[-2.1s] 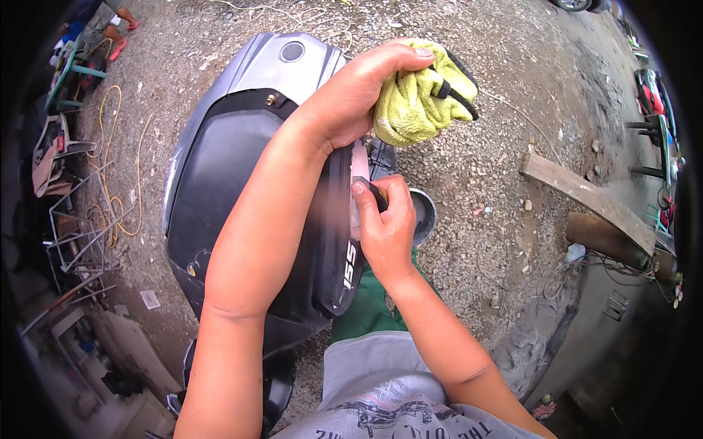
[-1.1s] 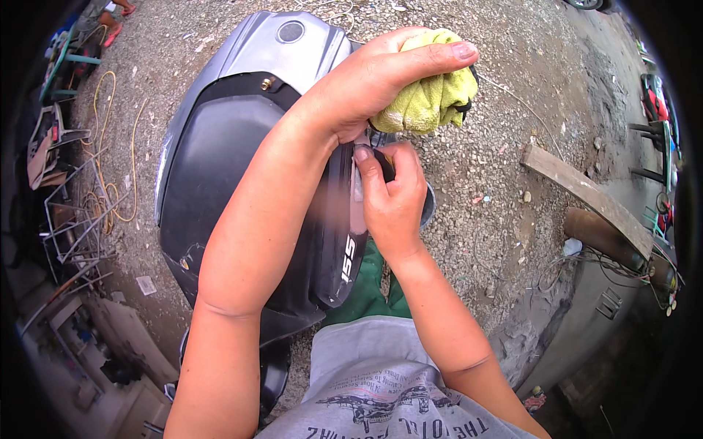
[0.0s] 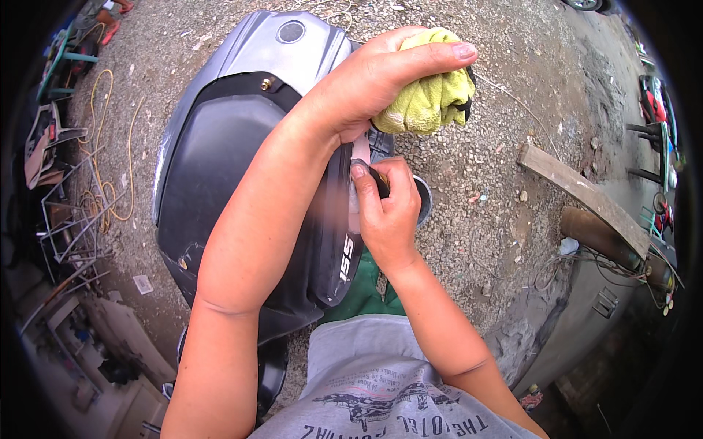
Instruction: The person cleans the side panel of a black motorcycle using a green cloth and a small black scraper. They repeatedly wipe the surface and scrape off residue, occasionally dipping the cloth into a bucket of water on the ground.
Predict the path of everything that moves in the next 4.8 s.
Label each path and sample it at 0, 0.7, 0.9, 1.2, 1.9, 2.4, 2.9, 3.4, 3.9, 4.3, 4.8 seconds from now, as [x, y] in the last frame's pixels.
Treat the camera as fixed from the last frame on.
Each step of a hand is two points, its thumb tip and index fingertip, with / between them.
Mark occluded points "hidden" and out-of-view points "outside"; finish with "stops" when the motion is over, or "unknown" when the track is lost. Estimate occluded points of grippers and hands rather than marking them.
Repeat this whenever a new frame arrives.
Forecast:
yellow-green cloth with black trim: [426, 88] [434, 107] [434, 111] [437, 116] [438, 117] [434, 96] [389, 191] [429, 234] [405, 230] [375, 213] [386, 220]
small black folded sandpaper scraper: [372, 179] [386, 185] [391, 160] [395, 157] [399, 158] [428, 188] [491, 191] [462, 202] [418, 216] hidden hidden
left hand: [473, 52]/[467, 70] [489, 96]/[473, 103] [482, 116]/[470, 105] [482, 124]/[469, 102] [479, 127]/[472, 103] [472, 89]/[457, 61] [384, 207]/[406, 186] [426, 225]/[419, 209] [411, 225]/[405, 223] [386, 213]/[379, 208] [383, 208]/[379, 209]
right hand: [360, 160]/[373, 162] [363, 171]/[376, 170] [364, 156]/[375, 145] [366, 148]/[371, 140] [365, 153]/[371, 140] [417, 181]/[424, 185] [484, 188]/[487, 188] [461, 201]/[451, 187] [415, 218]/[417, 214] [396, 211]/[395, 207] [401, 210]/[399, 211]

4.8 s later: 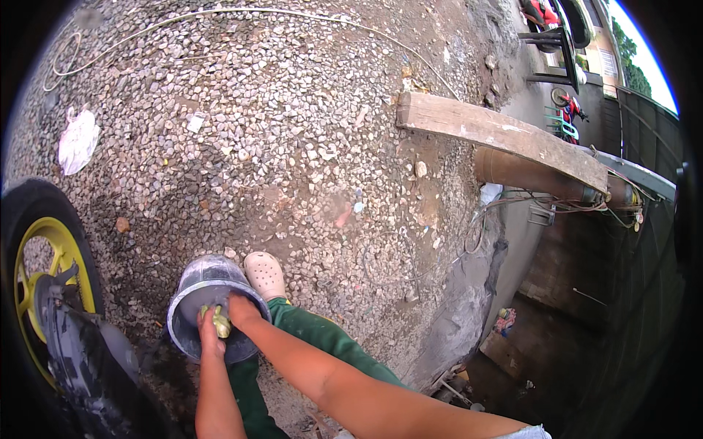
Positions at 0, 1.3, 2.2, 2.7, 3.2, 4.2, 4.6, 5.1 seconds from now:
right hand: [226, 304]/[225, 301] [444, 307]/[439, 295] unknown

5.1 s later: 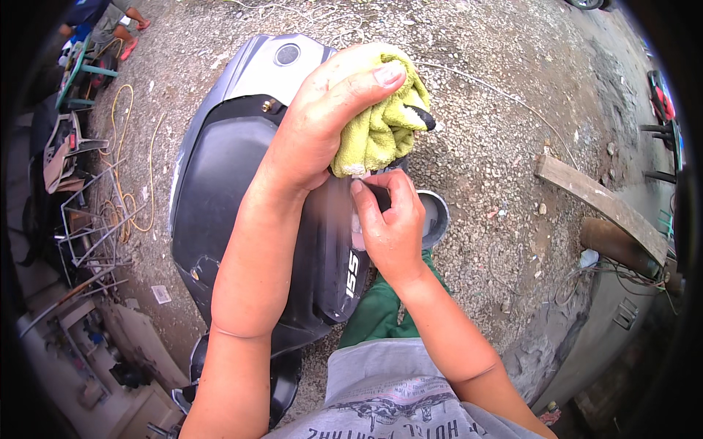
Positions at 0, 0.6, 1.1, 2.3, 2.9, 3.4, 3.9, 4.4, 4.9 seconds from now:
yellow-green cloth with black trim: [382, 114] [385, 117] [391, 116] [393, 117] [393, 116] [392, 124] [398, 118] [392, 120] [384, 112]
small black folded sandpaper scraper: [376, 196] [377, 196] [388, 178] [391, 176] [398, 175] [393, 192] [400, 182] [396, 192] [427, 209]
left hand: [388, 66]/[412, 69] [396, 70]/[418, 70] [402, 73]/[422, 73] [414, 74]/[421, 85] [415, 75]/[424, 83] [419, 90]/[422, 92] [415, 86]/[417, 86] [418, 86]/[421, 88] [410, 97]/[413, 73]
right hand: [360, 182]/[372, 177] [361, 180]/[374, 177] [362, 168]/[376, 165] [364, 168]/[374, 154] [364, 165]/[374, 155] [369, 176]/[375, 157] [365, 176]/[372, 159] [371, 180]/[376, 157] [411, 202]/[417, 195]

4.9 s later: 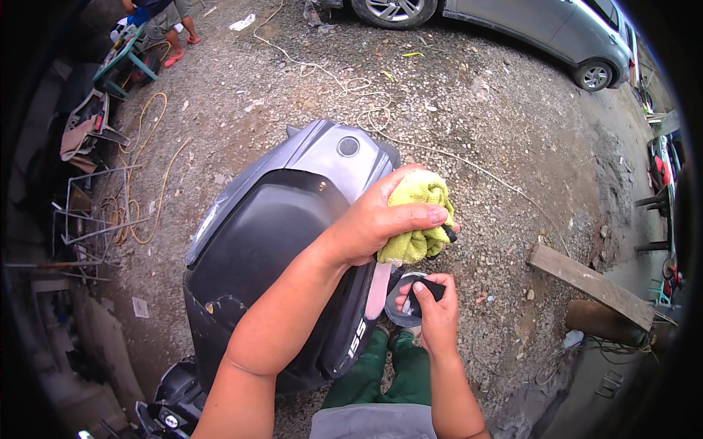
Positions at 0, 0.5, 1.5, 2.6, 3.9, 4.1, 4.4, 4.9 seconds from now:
yellow-green cloth with black trim: [417, 217] [418, 222] [426, 229] [413, 215] [419, 224] [423, 228] stops
small black folded sandpaper scraper: [428, 291] [412, 261] [411, 263] [403, 271] [399, 278] [409, 259] [397, 284] [405, 263]
left hand: [439, 212]/[442, 188] [432, 228]/[443, 196] [446, 176]/[448, 190] [411, 161]/[430, 167] [426, 168]/[442, 182] [432, 177]/[445, 193] stops
right hand: [416, 284]/[421, 279] [392, 252]/[396, 248] [388, 257]/[393, 250] [384, 262]/[392, 259] [380, 274]/[393, 270] [382, 256]/[395, 254] [380, 275]/[398, 273] [380, 264]/[396, 264]

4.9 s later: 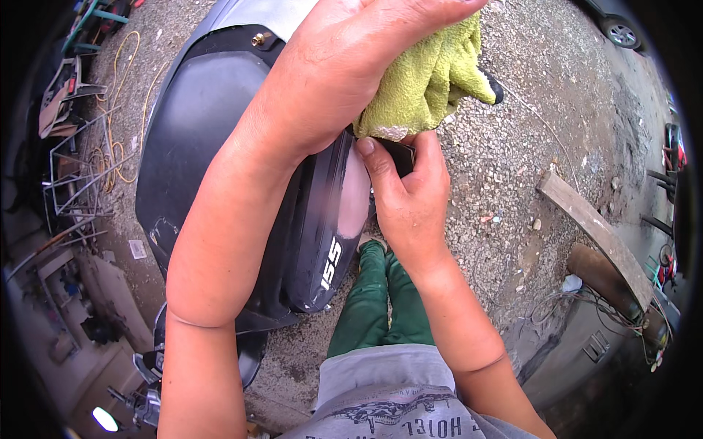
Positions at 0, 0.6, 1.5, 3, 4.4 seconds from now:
yellow-green cloth with black trim: [426, 77] [431, 81] [415, 75] [433, 39] [480, 23]
small black folded sandpaper scraper: [397, 156] [384, 231] [389, 155] hidden [366, 183]
left hand: outside/[467, 19] outside outside/[443, 5] outside outside
right hand: [358, 156]/[383, 158] [355, 216]/[378, 212] [353, 157]/[377, 155] [349, 149]/[365, 139] [361, 203]/[375, 166]

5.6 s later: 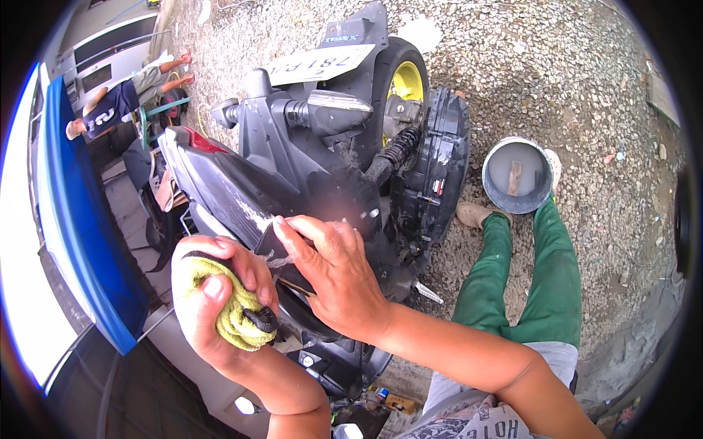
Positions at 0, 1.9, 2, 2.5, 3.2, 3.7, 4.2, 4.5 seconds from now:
yellow-green cloth with black trim: [233, 305] [193, 243] [196, 242] [196, 230] [188, 235] [178, 226] [191, 221] [192, 220]
small black folded sandpaper scraper: [283, 259] [300, 281] [308, 281] [307, 275] [298, 275] [309, 278] [287, 266] [288, 268]
left hand: [207, 280]/[215, 247] [130, 222]/[149, 182] [131, 222]/[148, 183] [141, 215]/[158, 183] [128, 217]/[146, 178] [118, 219]/[132, 156] [148, 191]/[144, 171] [147, 191]/[144, 170]
right hand: [316, 277]/[284, 224] [310, 292]/[292, 240] [315, 291]/[297, 239] [314, 288]/[291, 240] [312, 283]/[287, 238] [322, 284]/[298, 242] [307, 273]/[280, 231] [305, 274]/[280, 232]

